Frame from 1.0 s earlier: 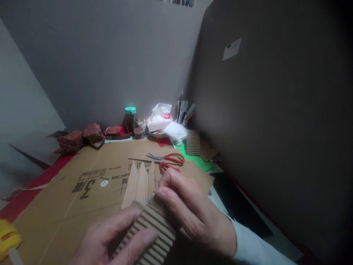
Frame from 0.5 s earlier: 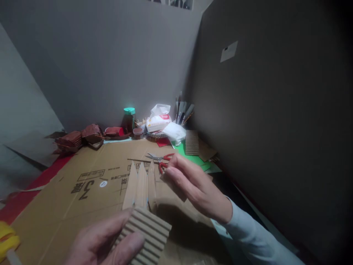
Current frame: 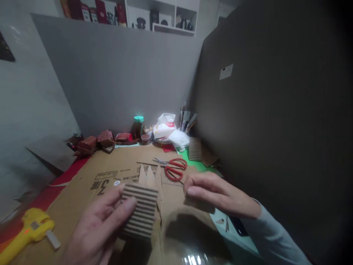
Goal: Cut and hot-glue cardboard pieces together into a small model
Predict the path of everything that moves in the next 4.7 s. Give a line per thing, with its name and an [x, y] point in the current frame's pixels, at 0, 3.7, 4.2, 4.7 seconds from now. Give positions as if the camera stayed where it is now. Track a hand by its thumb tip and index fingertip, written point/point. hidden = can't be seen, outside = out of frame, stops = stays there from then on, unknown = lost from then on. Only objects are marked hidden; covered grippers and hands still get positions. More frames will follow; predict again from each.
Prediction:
bunch of pointed cardboard strips: [150, 177] outside outside outside
yellow hot glue gun: [34, 225] [34, 225] [37, 225] [69, 191]
right hand: [186, 190]/[192, 202] [25, 255]/[22, 259] outside [38, 219]/[63, 209]

